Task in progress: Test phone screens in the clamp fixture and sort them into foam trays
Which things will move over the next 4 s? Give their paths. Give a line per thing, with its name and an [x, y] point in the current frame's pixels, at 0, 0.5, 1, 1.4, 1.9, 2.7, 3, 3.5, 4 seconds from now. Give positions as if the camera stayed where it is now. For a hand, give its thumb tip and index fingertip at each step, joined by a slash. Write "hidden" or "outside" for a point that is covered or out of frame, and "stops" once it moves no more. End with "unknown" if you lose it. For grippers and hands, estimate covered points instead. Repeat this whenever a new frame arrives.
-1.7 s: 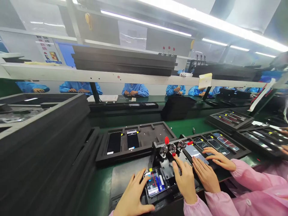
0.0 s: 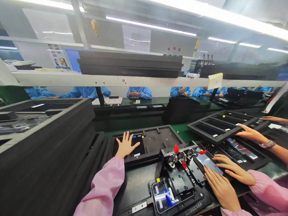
phone screen with yellow tab: [172, 193] [172, 193] [172, 193] [171, 194] [172, 193] [181, 189] stops
red-handled toggle clamp lever: [184, 165] [184, 165] [184, 165] [187, 164] [192, 152] stops
red-handled toggle clamp lever: [202, 152] [202, 152] [202, 152] [202, 152] [203, 152] [193, 160] stops
black sliding phone holder: [173, 200] [173, 200] [173, 200] [172, 201] [173, 201] [181, 196] stops
left hand: [139, 142]/[133, 134] [139, 142]/[133, 134] [137, 147]/[133, 137] outside/[151, 182] outside/[158, 183] outside/[169, 183] outside/[167, 181] unknown
right hand: [211, 182]/[203, 171] [212, 181]/[203, 171] [207, 177]/[199, 171] [182, 162]/[185, 163] [193, 160]/[196, 151] [191, 180]/[194, 163] [197, 172]/[199, 162] [193, 163]/[194, 160] [193, 163]/[193, 160]

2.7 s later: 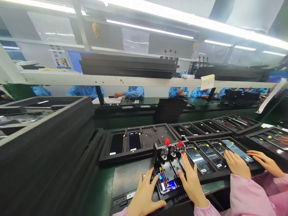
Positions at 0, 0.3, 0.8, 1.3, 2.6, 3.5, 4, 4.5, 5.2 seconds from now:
phone screen with yellow tab: [172, 181] [171, 180] [171, 180] [171, 180] [171, 179] [171, 180] [164, 183] [162, 184] [150, 188]
red-handled toggle clamp lever: [183, 154] [184, 155] [184, 154] [184, 154] [184, 154] [184, 154] [192, 149] stops
black sliding phone holder: [173, 187] [172, 186] [172, 186] [172, 186] [172, 186] [172, 188] [165, 190] [163, 192] [151, 196]
right hand: [180, 170]/[184, 156] [186, 164]/[189, 155] [183, 156]/[185, 154] [183, 156]/[184, 154] [183, 155]/[184, 153] [182, 155]/[184, 153] [191, 170]/[191, 168] [173, 186]/[174, 185] [157, 194]/[155, 193]

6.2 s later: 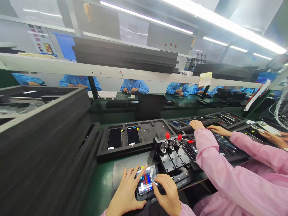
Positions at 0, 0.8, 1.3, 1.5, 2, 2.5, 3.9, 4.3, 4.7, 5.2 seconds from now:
phone screen with yellow tab: [133, 136] [133, 136] [133, 136] [133, 136] [133, 136] [133, 135] [131, 129] [113, 182] [111, 182] [108, 180]
red-handled toggle clamp lever: [168, 136] [170, 138] [165, 153] stops
left hand: [140, 201]/[146, 166] [138, 181]/[145, 175] [138, 175]/[139, 163] [137, 173]/[139, 161] [134, 151]/[132, 145] [135, 134]/[128, 129] [135, 127]/[120, 118] [120, 174]/[102, 159] [117, 177]/[102, 160] [116, 176]/[107, 158]
right hand: [157, 185]/[155, 183] [166, 140]/[166, 134] [165, 166]/[165, 154] [172, 176]/[170, 167] unknown

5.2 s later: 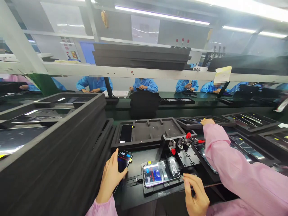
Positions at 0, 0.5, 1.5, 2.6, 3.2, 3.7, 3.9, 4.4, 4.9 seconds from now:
phone screen with yellow tab: [160, 173] [160, 173] [169, 171] [168, 171] [168, 171] [168, 171] [168, 171] [168, 171] [177, 167]
red-handled toggle clamp lever: [173, 151] [180, 154] [176, 134] stops
red-handled toggle clamp lever: [188, 136] [188, 136] [182, 148] [182, 147] [182, 147] [181, 147] [182, 147] [182, 146] [189, 138]
red-handled toggle clamp lever: [201, 142] [201, 142] [201, 142] [201, 142] [201, 142] [201, 142] [201, 142] [201, 142] [201, 133]
black sliding phone holder: [161, 179] [161, 180] [170, 177] [168, 176] [168, 177] [169, 177] [169, 177] [169, 176] [178, 173]
left hand: [126, 167]/[119, 149] [145, 196]/[148, 162] [157, 192]/[159, 165] [156, 194]/[155, 161] [156, 191]/[155, 161] [157, 191]/[155, 161] [156, 189]/[155, 161] [157, 192]/[157, 162] [169, 188]/[166, 160]
right hand: [186, 182]/[183, 180] [175, 151]/[179, 153] [181, 155]/[182, 150] [182, 149]/[184, 149] [182, 148]/[184, 148] [182, 148]/[183, 149] [182, 148]/[183, 149] [183, 147]/[187, 143] [200, 138]/[199, 133]

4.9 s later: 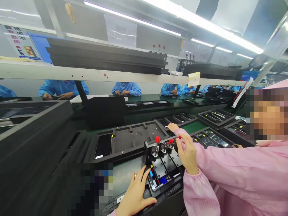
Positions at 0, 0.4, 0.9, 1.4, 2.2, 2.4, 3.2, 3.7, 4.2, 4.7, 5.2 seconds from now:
phone screen with yellow tab: [162, 175] [162, 174] [163, 175] [160, 176] [156, 179] [140, 188] [129, 195] stops
phone screen with yellow tab: [95, 193] [95, 193] [95, 193] [95, 193] [95, 193] [95, 193] [87, 200] [89, 199] [91, 196] [82, 204] [68, 215]
red-handled toggle clamp lever: [180, 138] [174, 148] [175, 149] [175, 149] [180, 139] stops
black sliding phone holder: [163, 181] [163, 181] [164, 182] [161, 183] [157, 186] [141, 195] [134, 200] stops
right hand: [180, 141]/[179, 136] [172, 157]/[174, 149] [174, 150]/[174, 146] [174, 149]/[174, 146] [188, 158]/[200, 153] [178, 176]/[178, 173] [132, 213]/[122, 175] outside/[131, 175] [143, 207]/[139, 167] [143, 209]/[139, 165] [137, 215]/[132, 169]

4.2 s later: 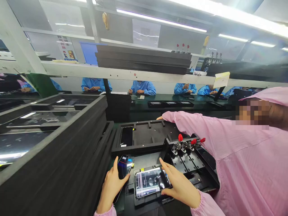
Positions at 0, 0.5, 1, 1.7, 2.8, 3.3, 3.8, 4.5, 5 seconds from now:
phone screen with yellow tab: [153, 181] [153, 181] [152, 182] [151, 182] [140, 133] [143, 135] stops
phone screen with yellow tab: [122, 175] [118, 177] [115, 181] [111, 181] [112, 182] [125, 178] [149, 169] [153, 182] [158, 180]
left hand: [126, 171]/[116, 156] [126, 170]/[111, 157] [124, 177]/[102, 164] [118, 177]/[95, 167] [117, 182]/[97, 172] [126, 174]/[111, 164] [123, 176]/[114, 166] [140, 203]/[141, 173] [144, 201]/[144, 170]
right hand: [164, 195]/[161, 160] [165, 197]/[161, 157] [159, 200]/[154, 160] [154, 201]/[144, 161] [135, 130]/[144, 120] [131, 166]/[134, 144] [157, 167]/[149, 164] [158, 178]/[152, 162] [177, 144]/[179, 136]

